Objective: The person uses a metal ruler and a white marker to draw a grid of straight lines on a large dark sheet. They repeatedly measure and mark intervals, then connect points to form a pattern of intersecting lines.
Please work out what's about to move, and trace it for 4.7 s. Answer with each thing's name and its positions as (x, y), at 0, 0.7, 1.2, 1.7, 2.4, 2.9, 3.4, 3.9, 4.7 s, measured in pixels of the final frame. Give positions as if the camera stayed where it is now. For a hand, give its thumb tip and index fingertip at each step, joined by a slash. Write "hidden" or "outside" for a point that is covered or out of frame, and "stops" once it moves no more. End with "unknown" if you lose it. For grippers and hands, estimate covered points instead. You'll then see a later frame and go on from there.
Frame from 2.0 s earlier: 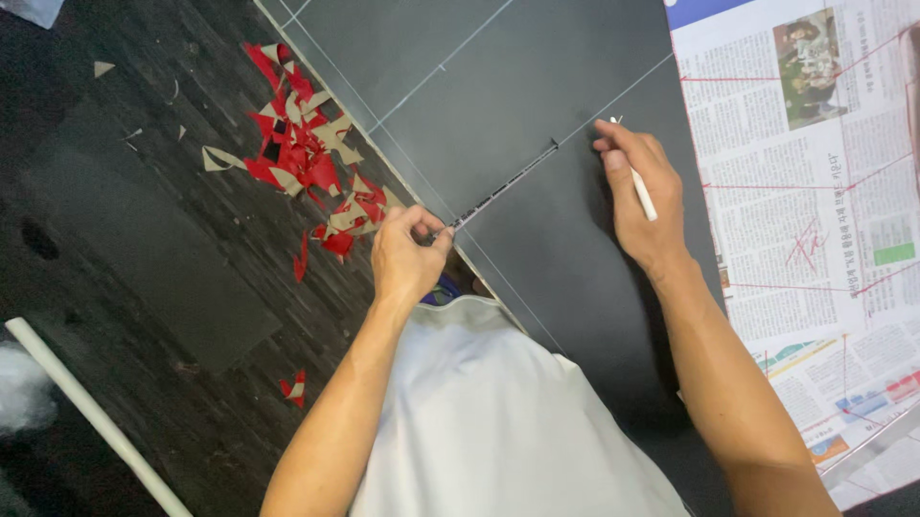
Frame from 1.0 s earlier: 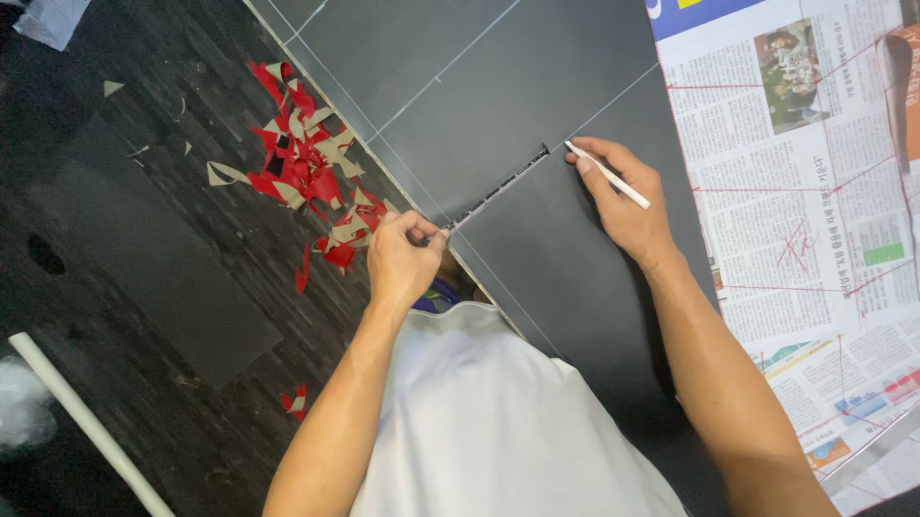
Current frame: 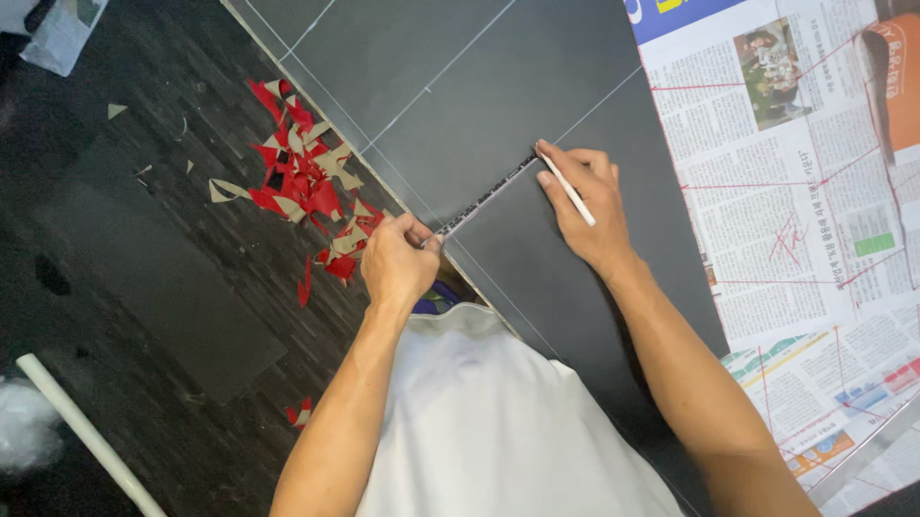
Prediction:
white marker pen: (566, 188) (564, 188) (567, 192) (571, 191) (616, 170) (605, 174) stops
right hand: (543, 179)/(543, 146) (538, 175)/(542, 142) (544, 179)/(545, 149) (547, 177)/(546, 146) (581, 164)/(581, 150) (573, 171)/(573, 155) (566, 171)/(565, 158) (568, 171)/(569, 159) (573, 169)/(572, 162)

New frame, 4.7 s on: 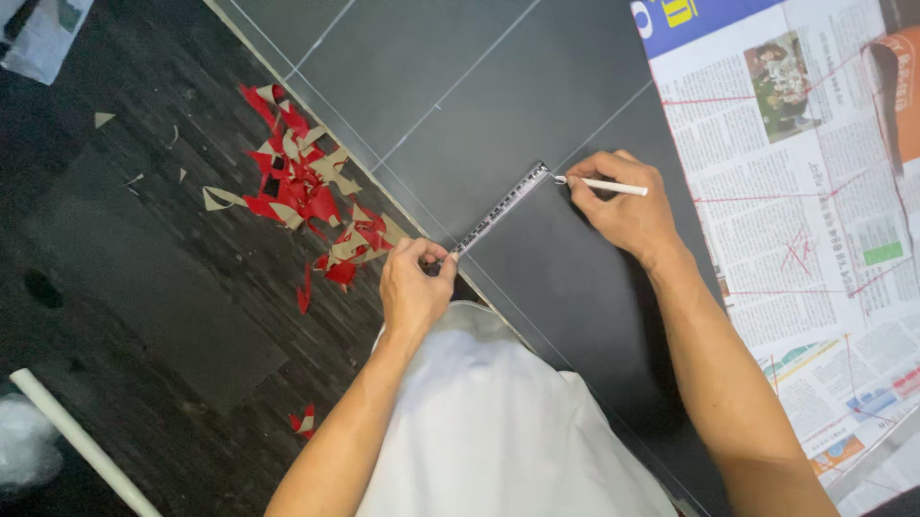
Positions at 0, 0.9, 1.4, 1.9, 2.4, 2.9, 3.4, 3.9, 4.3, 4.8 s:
metal tape measure: (499, 210) (363, 93) (379, 113) (386, 116) (391, 117) (392, 118) (391, 123) outside outside outside
white marker pen: (602, 185) (521, 126) (478, 75) (484, 75) (486, 77) (484, 76) (482, 67) (485, 58) (469, 36) outside
left hand: (453, 258)/(443, 258) (318, 145)/(306, 146) (335, 164)/(325, 168) (342, 169)/(330, 173) (345, 168)/(335, 171) (348, 170)/(336, 174) (346, 172)/(336, 176) outside outside outside
right hand: (570, 180)/(569, 173) (484, 125)/(485, 113) (444, 76)/(445, 62) (451, 77)/(450, 61) (455, 78)/(450, 67) (455, 80)/(452, 70) (454, 75)/(451, 60) (454, 58)/(456, 48) (432, 32)/(434, 20) outside

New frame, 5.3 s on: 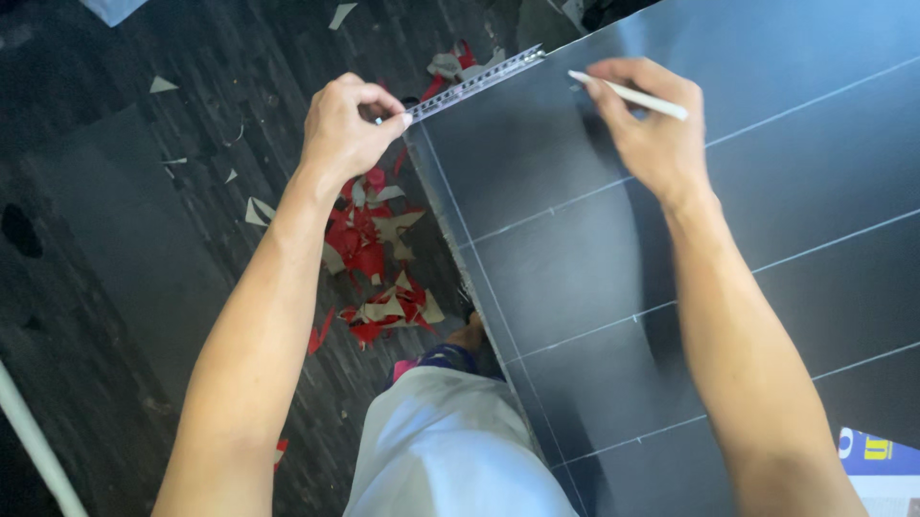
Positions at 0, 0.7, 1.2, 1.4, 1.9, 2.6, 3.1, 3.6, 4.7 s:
metal tape measure: (473, 85) (473, 89) (473, 93) (471, 93) (469, 88) (459, 76) (593, 229) (672, 182) (662, 181)
white marker pen: (630, 95) (600, 73) (607, 78) (604, 79) (599, 78) (616, 69) (713, 196) (875, 121) (705, 217)
left hand: (407, 119)/(398, 110) (408, 127)/(398, 117) (407, 130)/(399, 118) (405, 128)/(400, 118) (404, 130)/(399, 121) (402, 121)/(395, 112) (525, 260)/(516, 247) (521, 247)/(509, 247) (502, 251)/(487, 249)
right hand: (592, 83)/(595, 72) (564, 70)/(566, 58) (568, 71)/(572, 60) (571, 74)/(572, 63) (567, 73)/(568, 62) (587, 58)/(584, 30) (665, 197)/(677, 173) (843, 118)/(867, 91) (689, 211)/(685, 191)

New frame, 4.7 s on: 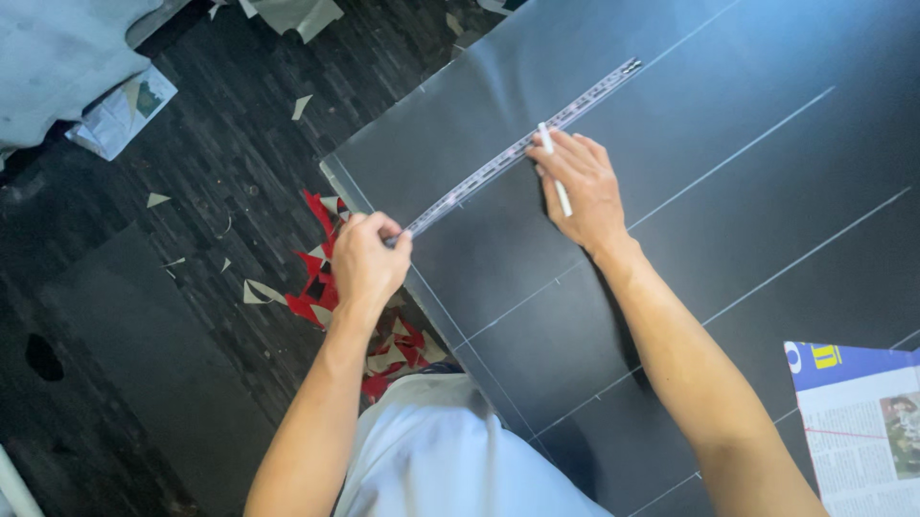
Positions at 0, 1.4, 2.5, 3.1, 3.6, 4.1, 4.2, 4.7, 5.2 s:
metal tape measure: (517, 148) (497, 159) (548, 128) (533, 101) (484, 99) (458, 108) (460, 105) (470, 124) (467, 131)
white marker pen: (555, 169) (532, 180) (544, 177) (669, 316) outside (735, 353) (692, 302) (482, 159) (479, 174)
left hand: (407, 235)/(394, 235) (394, 241)/(379, 243) (440, 209)/(436, 201) (422, 194)/(415, 186) (390, 187)/(383, 183) (364, 194)/(354, 191) (367, 195)/(356, 193) (370, 210)/(362, 211) (366, 210)/(353, 214)
right hand: (543, 167)/(531, 150) (518, 180)/(508, 163) (536, 178)/(525, 157) (645, 311)/(657, 302) outside (719, 333)/(724, 312) (673, 288)/(673, 266) (472, 162)/(456, 140) (476, 175)/(452, 154)

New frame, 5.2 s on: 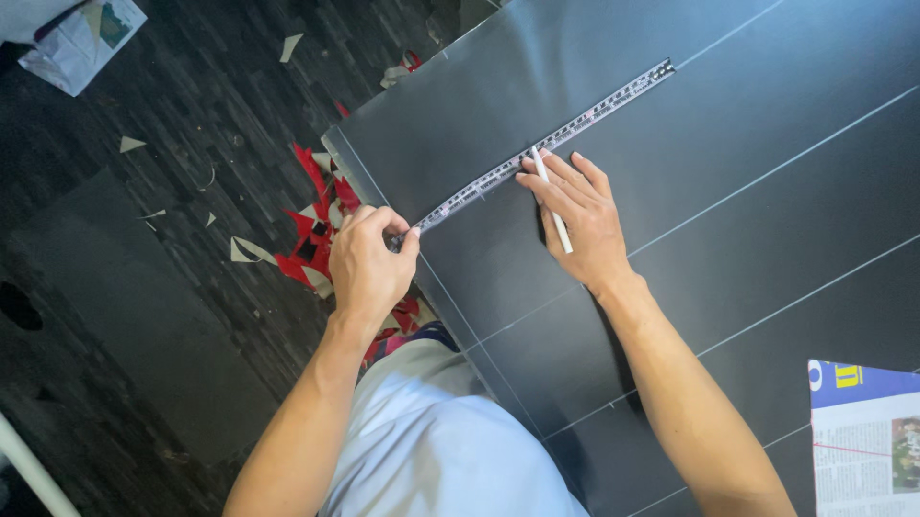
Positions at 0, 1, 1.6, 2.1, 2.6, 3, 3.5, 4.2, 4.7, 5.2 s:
metal tape measure: (540, 148) (541, 145) (545, 148) (539, 148) (538, 147) (538, 148) (541, 147) (590, 201) (597, 184) (604, 180)
white marker pen: (552, 200) (639, 158) (630, 158) (630, 158) (729, 102) (726, 98) (727, 91) (748, 124) (740, 130) (752, 134)
left hand: (417, 230)/(402, 235) (417, 233)/(404, 236) (422, 234)/(408, 236) (421, 233)/(408, 235) (420, 237)/(406, 238) (421, 236)/(408, 237) (424, 237)/(411, 238) (464, 286)/(453, 286) (471, 265)/(458, 269) (470, 263)/(458, 266)
right hand: (546, 199)/(523, 176) (613, 148)/(608, 133) (601, 148)/(601, 136) (603, 148)/(602, 138) (700, 90)/(692, 87) (704, 83)/(694, 81) (701, 77)/(693, 80) (731, 103)/(730, 82) (707, 122)/(726, 84) (712, 124)/(735, 91)

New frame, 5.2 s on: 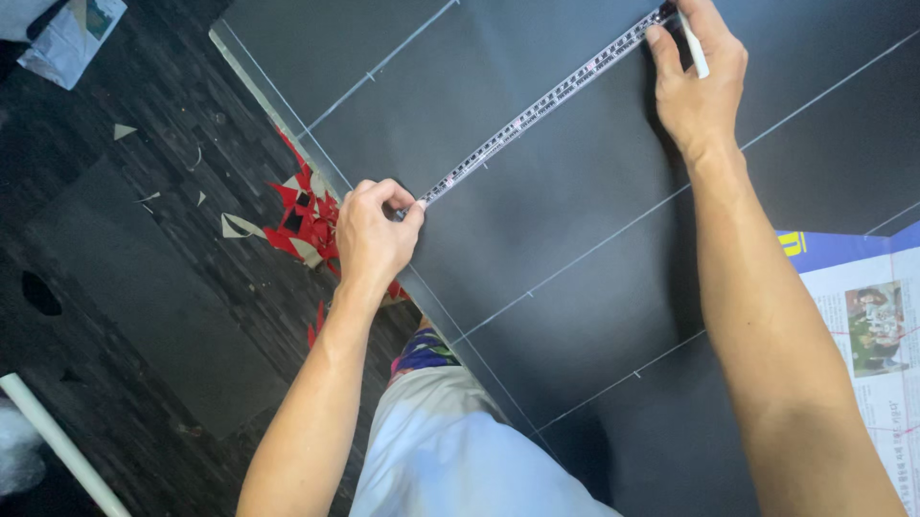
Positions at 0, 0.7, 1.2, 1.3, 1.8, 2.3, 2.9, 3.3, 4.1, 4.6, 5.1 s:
white marker pen: (693, 40) (667, 103) (660, 108) (659, 108) (661, 110) (638, 122) (635, 111) (642, 114) (751, 51) (743, 45) (736, 38)
right hand: (651, 35)/outside (646, 88)/(636, 71) (633, 98)/(632, 77) (633, 98)/(631, 78) (633, 98)/(630, 81) (609, 116)/(605, 108) (608, 107)/(605, 101) (609, 106)/(606, 106) (729, 29)/(721, 31) (710, 32)/(707, 36) (713, 31)/(709, 31)

